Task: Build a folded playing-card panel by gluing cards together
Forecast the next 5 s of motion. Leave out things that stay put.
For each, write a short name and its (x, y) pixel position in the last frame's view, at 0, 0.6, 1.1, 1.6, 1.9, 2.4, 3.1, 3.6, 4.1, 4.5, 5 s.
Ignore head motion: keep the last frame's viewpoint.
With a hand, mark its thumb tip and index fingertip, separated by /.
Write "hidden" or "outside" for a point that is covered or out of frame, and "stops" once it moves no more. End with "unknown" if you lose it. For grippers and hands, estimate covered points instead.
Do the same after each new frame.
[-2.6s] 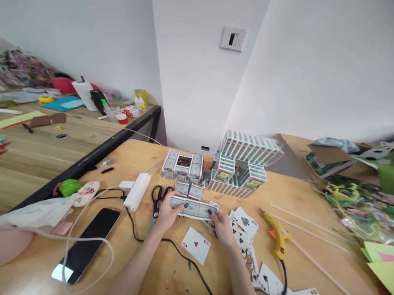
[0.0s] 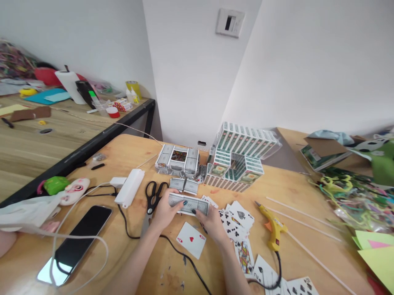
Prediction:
long folded playing-card panel: (188, 205) (188, 205) (186, 204) (184, 202) (182, 200) (182, 198) (182, 198) (182, 199) stops
small folded gray-backed card: (191, 187) (191, 187) (191, 187) (191, 187) (191, 185) (206, 196) (212, 207) (212, 209) (212, 209) (212, 209) (209, 209)
left hand: (182, 202)/(179, 194) (181, 201)/(178, 195) (181, 201)/(177, 195) (177, 198)/(172, 192) (175, 196)/(169, 191) (175, 196)/(169, 191) (176, 197)/(170, 191) (176, 197)/(170, 191) stops

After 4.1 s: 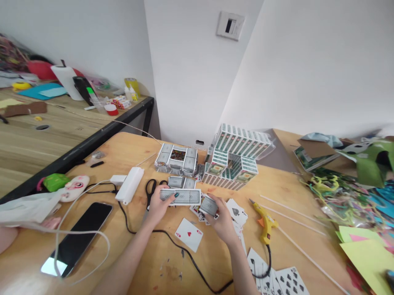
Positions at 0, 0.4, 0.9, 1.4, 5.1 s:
long folded playing-card panel: (181, 197) (181, 197) (182, 199) (185, 204) (188, 199)
small folded gray-backed card: (209, 206) (209, 206) (206, 206) (206, 213) (200, 204)
left hand: (175, 195)/(169, 189) (175, 194)/(169, 189) (176, 197)/(171, 191) (176, 199)/(174, 193) (182, 195)/(178, 185)
right hand: (209, 215)/(207, 196) (209, 215)/(207, 196) (207, 216)/(203, 195) (203, 221)/(200, 202) (195, 209)/(199, 195)

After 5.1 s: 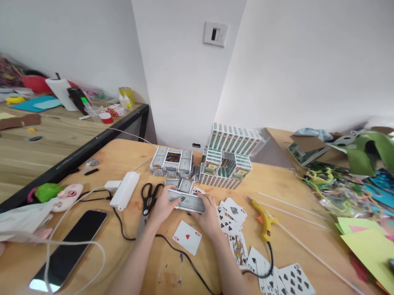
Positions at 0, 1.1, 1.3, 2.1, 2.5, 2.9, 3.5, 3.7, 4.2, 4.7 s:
long folded playing-card panel: (185, 201) (181, 199) (182, 200) (177, 200) (201, 187) (198, 188) (195, 188) (196, 188) (197, 187) (191, 190)
small folded gray-backed card: (171, 182) (171, 182) (171, 182) (171, 182) (171, 182) (172, 185) (175, 186) (173, 185) (174, 183) (180, 191)
left hand: (180, 197)/(175, 187) (172, 191)/(175, 183) (170, 188)/(175, 187) (167, 189)/(175, 185) (178, 195)/(180, 184) (176, 194)/(178, 185) (176, 195)/(178, 185) (176, 193)/(175, 184) (171, 192)/(172, 185) (181, 200)/(185, 194)
right hand: (194, 210)/(196, 195) (187, 211)/(192, 195) (186, 212)/(191, 196) (185, 213)/(189, 196) (202, 201)/(209, 191) (200, 201)/(206, 192) (198, 201)/(202, 192) (198, 200)/(203, 192) (199, 199)/(203, 191) (194, 204)/(202, 192)

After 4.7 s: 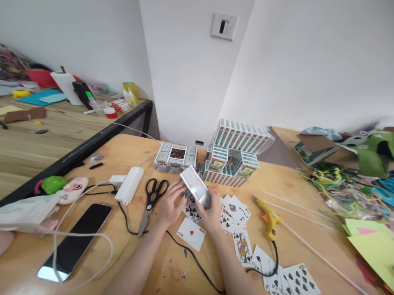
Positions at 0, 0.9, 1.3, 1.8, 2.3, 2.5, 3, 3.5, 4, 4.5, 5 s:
long folded playing-card panel: (196, 187) (168, 197) (177, 205) stops
small folded gray-backed card: (184, 188) (182, 183) (182, 183) (184, 188) (185, 188) (186, 187) (182, 187) (180, 186) (181, 186) (175, 183) (177, 185)
folded face card: hidden (199, 199) (201, 200) (212, 196) (204, 192) (201, 193) (199, 194) (196, 195) (198, 194) (203, 192) (198, 193)
left hand: (185, 197)/(189, 190) (165, 191)/(164, 181) (181, 197)/(185, 187) (184, 193)/(184, 183) (186, 193)/(183, 178) (187, 192)/(184, 178) (182, 187)/(182, 177) (182, 186)/(181, 178) (181, 185)/(180, 177) (175, 180)/(173, 176) (177, 182)/(177, 176)
right hand: (198, 201)/(206, 189) (195, 202)/(201, 189) (197, 199)/(209, 187) (216, 194)/(215, 195) (209, 195)/(213, 189) (204, 197)/(204, 187) (204, 196)/(203, 188) (201, 197)/(201, 190) (202, 196)/(202, 190) (205, 194)/(211, 195) (201, 196)/(200, 191)

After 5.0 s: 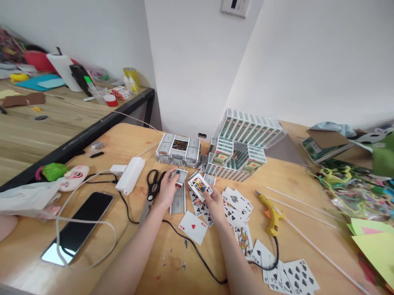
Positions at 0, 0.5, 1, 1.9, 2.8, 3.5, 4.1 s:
small folded gray-backed card: (179, 177) (184, 179) (185, 180) (184, 178) (185, 179) (187, 182) (190, 187)
left hand: (179, 174)/(178, 168) (184, 179)/(184, 170) (183, 179)/(185, 172) (183, 178)/(183, 169) (184, 179)/(183, 169) (190, 182)/(187, 172) (192, 186)/(197, 183)
right hand: (203, 189)/(202, 184) (200, 193)/(200, 190) (202, 193)/(203, 192) (206, 189)/(201, 184) (200, 198)/(204, 181) (204, 191)/(209, 180) (201, 191)/(205, 193)

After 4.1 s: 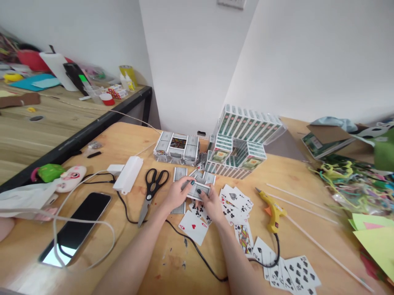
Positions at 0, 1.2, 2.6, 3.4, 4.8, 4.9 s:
small folded gray-backed card: (188, 186) (176, 175) (183, 176) stops
folded face card: (199, 191) (188, 174) (196, 174) (199, 179) stops
small folded gray-backed card: (199, 176) hidden (212, 184) (212, 184) (216, 183) (215, 183)
left hand: (191, 184)/(196, 182) (173, 173)/(171, 166) (181, 174)/(178, 171) (185, 177)/(183, 173) stops

